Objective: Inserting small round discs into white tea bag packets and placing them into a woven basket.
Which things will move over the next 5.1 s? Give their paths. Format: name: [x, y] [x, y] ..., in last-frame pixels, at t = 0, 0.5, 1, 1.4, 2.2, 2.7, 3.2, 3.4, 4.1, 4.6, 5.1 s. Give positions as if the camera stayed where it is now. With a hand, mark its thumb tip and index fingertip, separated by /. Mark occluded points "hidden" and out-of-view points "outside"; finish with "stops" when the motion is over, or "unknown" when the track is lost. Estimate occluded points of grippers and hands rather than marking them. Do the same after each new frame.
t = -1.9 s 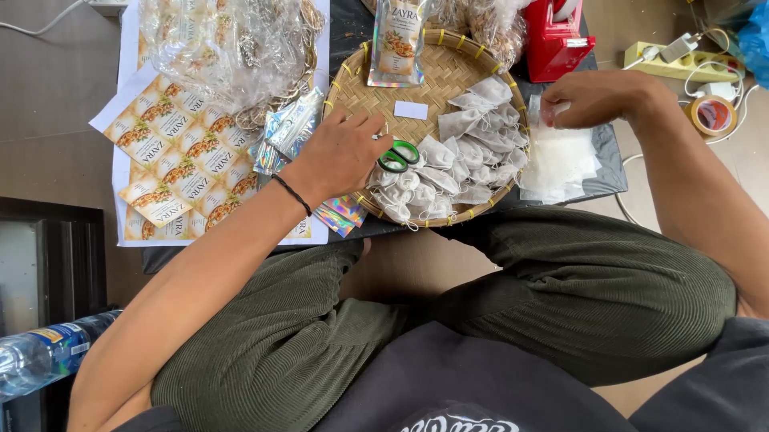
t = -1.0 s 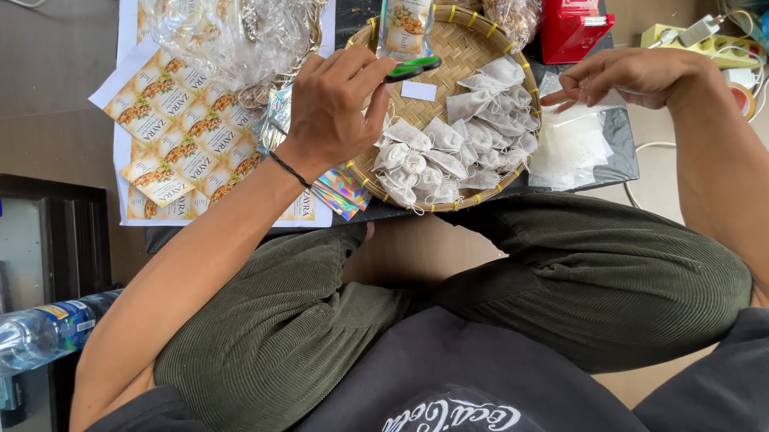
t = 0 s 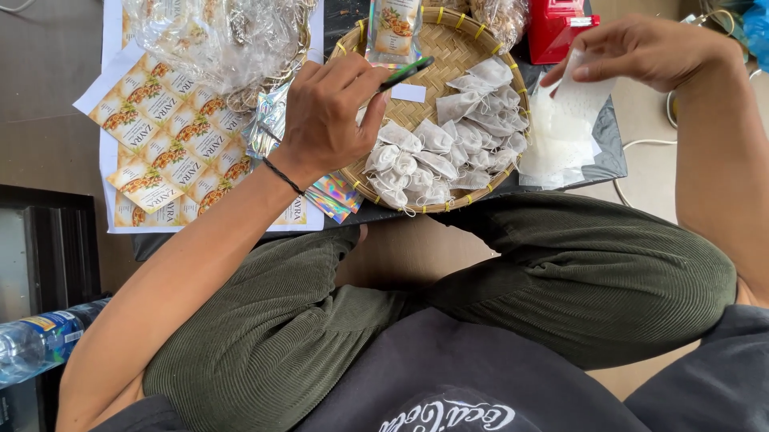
green-handled scissors: [400, 76] [454, 117] [508, 90] [570, 109] [560, 135] stops
small translucent packet: [582, 91] [543, 88] [555, 68] [562, 87] [557, 73] [443, 89] [431, 99] [435, 110] [417, 126] [408, 130] [401, 135]
left hand: [383, 94]/[389, 72] [436, 115]/[448, 116] [444, 111]/[458, 107] [408, 121]/[412, 109] [432, 124]/[424, 113] [417, 115]/[410, 117] [402, 96]/[397, 111] [404, 100]/[398, 112] [396, 86]/[401, 95] [401, 86]/[406, 98] [403, 89]/[411, 99]
right hand: [575, 79]/[551, 84] [507, 90]/[492, 100] [526, 99]/[519, 81] [588, 99]/[582, 101] [540, 44]/[520, 42] [457, 69]/[456, 58] [448, 110]/[442, 69] [436, 118]/[419, 90] [423, 120]/[400, 90] [421, 124]/[418, 107] [415, 119]/[409, 106]

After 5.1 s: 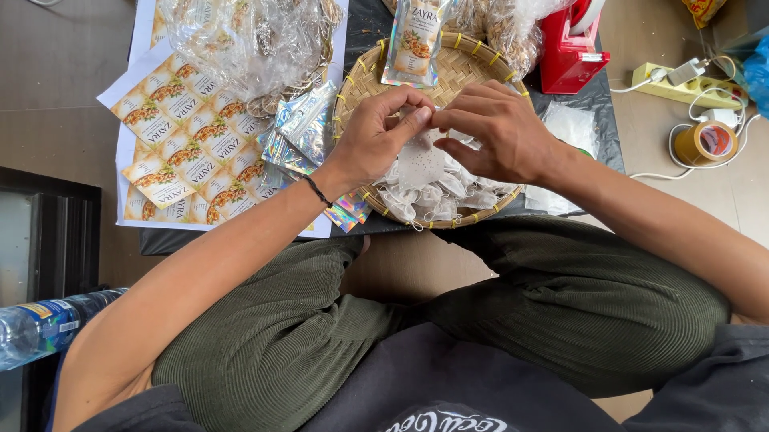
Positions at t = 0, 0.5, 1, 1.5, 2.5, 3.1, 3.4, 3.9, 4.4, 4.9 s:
small translucent packet: [421, 154] [429, 144] [411, 140] [427, 135] [428, 137] [426, 139] [419, 124] [394, 104] [396, 104] [402, 108]
left hand: [428, 110]/[434, 120] [438, 159]/[440, 104] [434, 157]/[441, 132] [435, 166]/[451, 150] [443, 172]/[455, 145] [447, 171]/[456, 145] [440, 151]/[446, 134] [412, 125]/[411, 113] [412, 128]/[409, 115] [418, 132]/[417, 121]
right hand: [436, 139]/[431, 126] [445, 132]/[442, 131] [423, 144]/[421, 142] [443, 156]/[438, 157] [441, 168]/[429, 174] [440, 167]/[420, 157] [440, 151]/[407, 129] [466, 110]/[456, 98] [489, 126]/[469, 106] [491, 111]/[477, 108]

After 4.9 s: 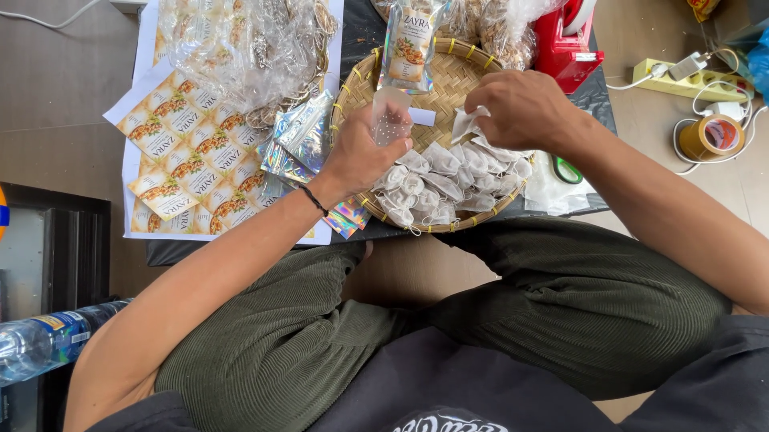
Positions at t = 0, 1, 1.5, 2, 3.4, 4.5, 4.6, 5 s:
small translucent packet: [390, 116] [396, 124] [387, 118] [383, 115] [400, 131] [397, 126] [397, 125] [406, 139]
white filled tea bag: [466, 124] [439, 141] [434, 123] [428, 113] [441, 139] [441, 126] [449, 121] [427, 116]
left hand: [408, 139]/[406, 128] [429, 153]/[412, 140] [424, 142]/[404, 133] [418, 134]/[400, 125] [428, 158]/[416, 146] [425, 155]/[410, 135] [426, 157]/[410, 136] [433, 172]/[424, 142]
right hand: [480, 115]/[467, 113] [444, 123]/[440, 121] [471, 96]/[444, 85] [452, 131]/[445, 110] [449, 110]/[444, 102] [457, 112]/[452, 104] [465, 100]/[463, 94] [445, 101]/[449, 93]

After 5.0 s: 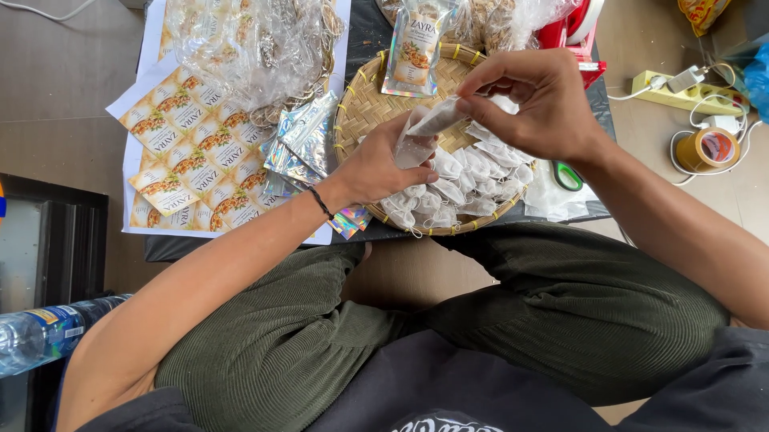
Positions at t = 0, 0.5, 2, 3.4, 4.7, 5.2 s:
small translucent packet: [413, 142] [413, 142] [413, 139] [403, 117] [428, 96] [427, 104]
white filled tea bag: [437, 119] [421, 129] [413, 148] [404, 129] [425, 107] [425, 111]
clear plastic bag of dried slices: [256, 55] [256, 55] [256, 55] [256, 55] hidden [276, 44]
left hand: [438, 175]/[431, 145] [442, 180]/[431, 146] [445, 181]/[437, 142] [417, 141]/[417, 87] unknown
right hand: [455, 105]/[459, 96] [438, 116]/[441, 110] [427, 154]/[414, 124] [430, 133]/[436, 93] [440, 118]/[442, 97] [438, 123]/[442, 106]

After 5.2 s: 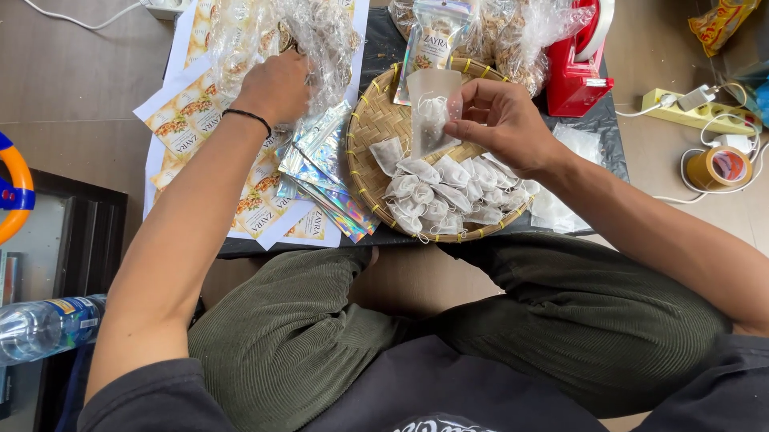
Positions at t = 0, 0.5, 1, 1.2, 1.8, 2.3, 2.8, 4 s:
left hand: [308, 92]/[304, 76] [292, 92]/[295, 79] [262, 89]/[276, 69] [273, 85]/[281, 85] [299, 103]/[294, 83] [277, 91]/[281, 95] [281, 91]/[289, 100] [299, 91]/[303, 102]

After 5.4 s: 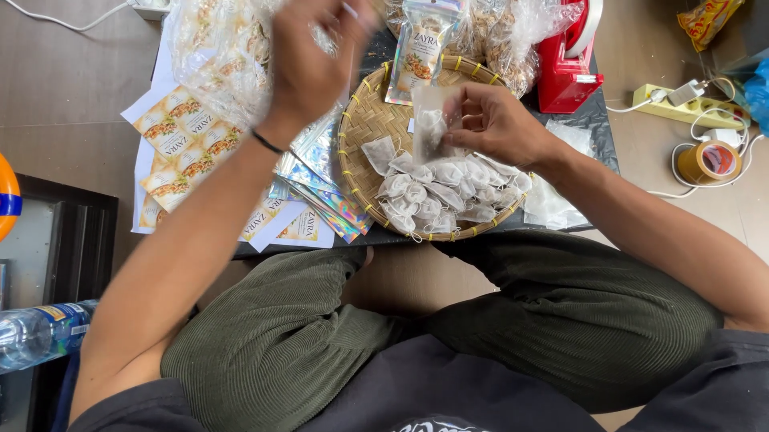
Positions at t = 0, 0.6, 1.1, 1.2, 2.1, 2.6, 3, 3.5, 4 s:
small translucent packet: [434, 122] [431, 121] [430, 129] [431, 131] [437, 145] [434, 148] [437, 147] [433, 137] [430, 138]
white filled tea bag: [431, 130] [425, 139] [424, 145] [425, 147] hidden hidden hidden [429, 141] [424, 143]
dried citrus slice: hidden [425, 119] [427, 125] [430, 128] [436, 132] [434, 134] [437, 135] [448, 106] [447, 106]
left hand: [392, 36]/[396, 46] [414, 123]/[415, 121] [413, 120]/[418, 123] [416, 121]/[420, 124] [427, 135]/[430, 135] [425, 137]/[427, 142] [429, 140]/[429, 143] [427, 146]/[419, 130] [430, 154]/[412, 127]
right hand: [447, 142]/[450, 124] [442, 139]/[445, 108] [440, 137]/[437, 98] [441, 135]/[438, 116] [444, 136]/[442, 135] [444, 139]/[439, 134] [444, 137]/[440, 134] [451, 106]/[451, 106] [450, 102]/[451, 106]

